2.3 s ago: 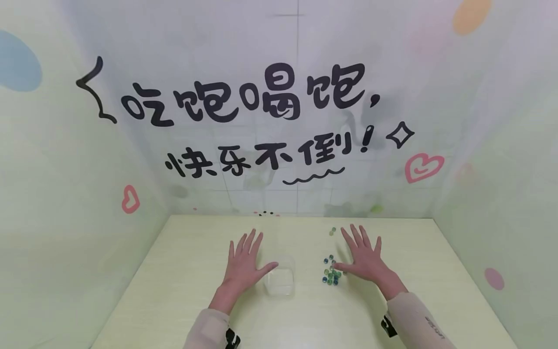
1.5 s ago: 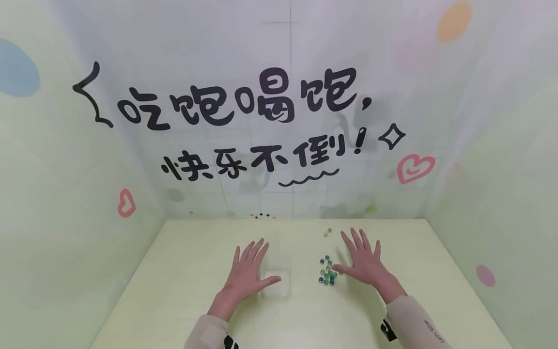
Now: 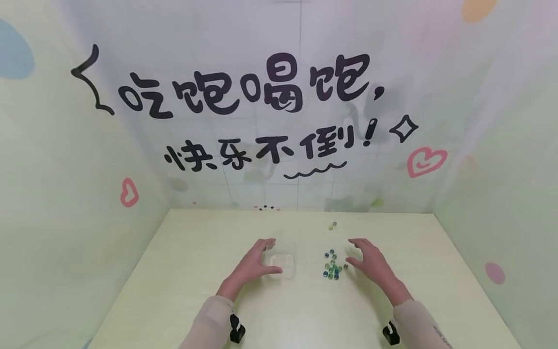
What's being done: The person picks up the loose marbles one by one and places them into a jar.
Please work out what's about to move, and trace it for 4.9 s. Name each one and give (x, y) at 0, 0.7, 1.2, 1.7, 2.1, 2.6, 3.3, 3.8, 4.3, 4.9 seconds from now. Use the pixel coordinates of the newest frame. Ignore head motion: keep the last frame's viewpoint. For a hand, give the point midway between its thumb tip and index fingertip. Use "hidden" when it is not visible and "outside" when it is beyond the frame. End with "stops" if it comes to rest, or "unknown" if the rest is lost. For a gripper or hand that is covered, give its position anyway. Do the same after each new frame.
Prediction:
right hand: (340, 249) (340, 259) (339, 264) (338, 264) (338, 266) (337, 267) (338, 265) (337, 263) (337, 261) (334, 258)

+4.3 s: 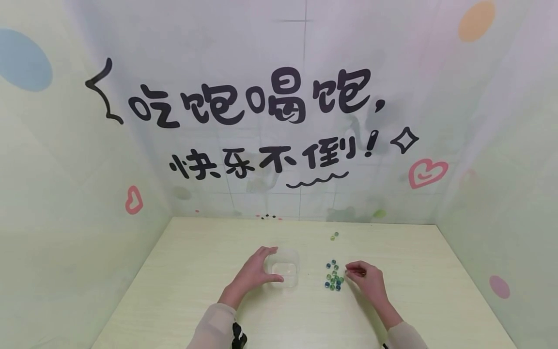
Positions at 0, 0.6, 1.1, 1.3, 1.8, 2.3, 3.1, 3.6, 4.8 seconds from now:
amber glass marble: (346, 270) (343, 269) (338, 267) (336, 266) (328, 265) (313, 265) (298, 267) (296, 268) (290, 269)
right hand: (339, 270) (336, 267) (330, 265) (328, 265) (320, 263) (305, 262) (288, 264) (286, 263) (315, 264)

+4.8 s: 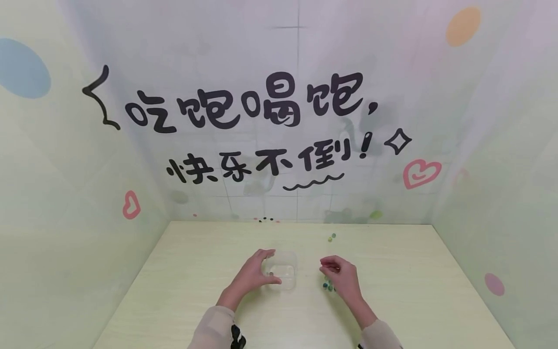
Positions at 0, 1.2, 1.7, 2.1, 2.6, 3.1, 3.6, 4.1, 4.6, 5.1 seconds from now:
right hand: (313, 265) (334, 276) stops

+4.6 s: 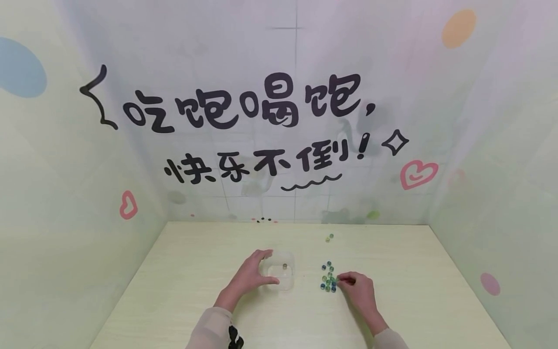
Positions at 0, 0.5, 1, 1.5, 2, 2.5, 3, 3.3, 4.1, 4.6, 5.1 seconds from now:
pale green glass marble: (337, 280) (337, 280) (337, 277) (333, 271) (323, 267) (313, 266) (304, 264) (300, 265) (293, 267) stops
right hand: (331, 279) (331, 279) (330, 275) (325, 271) (316, 267) (306, 265) (297, 264) (292, 264) (284, 265) stops

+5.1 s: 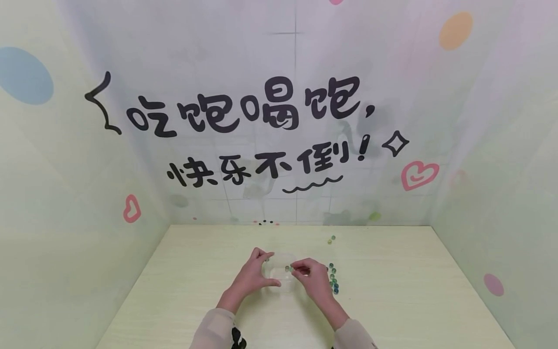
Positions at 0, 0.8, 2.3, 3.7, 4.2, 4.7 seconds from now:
pale green glass marble: (291, 269) hidden (278, 269) stops
right hand: (283, 269) (287, 268) (305, 268) (327, 284) (329, 288) (329, 291)

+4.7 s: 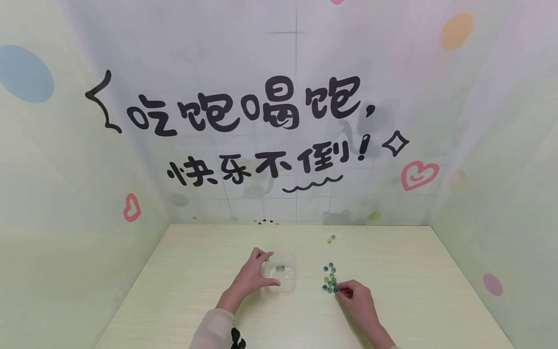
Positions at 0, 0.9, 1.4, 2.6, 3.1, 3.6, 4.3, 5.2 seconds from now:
dark blue glass marble: (336, 290) (335, 291) (335, 290) (323, 279) (312, 275) (302, 269) (295, 271) (290, 280)
right hand: (329, 290) (327, 292) (327, 292) (314, 279) (304, 275) (294, 270) (287, 271) (286, 272)

